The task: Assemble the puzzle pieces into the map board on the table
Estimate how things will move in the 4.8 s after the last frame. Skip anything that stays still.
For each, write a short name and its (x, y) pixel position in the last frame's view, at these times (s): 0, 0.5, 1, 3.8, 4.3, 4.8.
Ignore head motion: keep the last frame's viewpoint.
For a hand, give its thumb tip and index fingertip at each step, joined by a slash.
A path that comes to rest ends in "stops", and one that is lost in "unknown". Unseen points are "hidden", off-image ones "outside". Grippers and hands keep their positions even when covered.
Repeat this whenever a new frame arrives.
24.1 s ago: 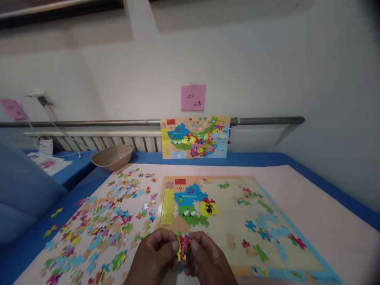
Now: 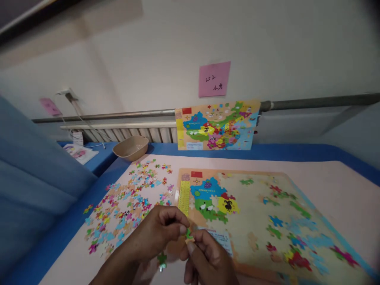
left hand: (188, 230)/(188, 230) (185, 219)/(186, 223) (185, 222)/(184, 223) (187, 233)/(183, 234) unknown
right hand: (183, 235)/(183, 244) (184, 229)/(183, 243) (185, 229)/(183, 242) (181, 248)/(189, 252) unknown

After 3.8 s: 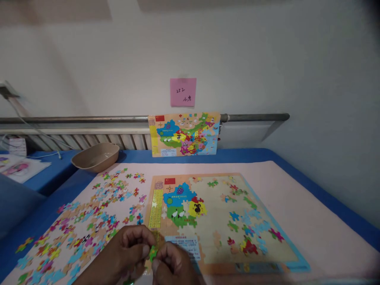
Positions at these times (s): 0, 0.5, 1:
green puzzle piece: (153, 253) (155, 249) (157, 244)

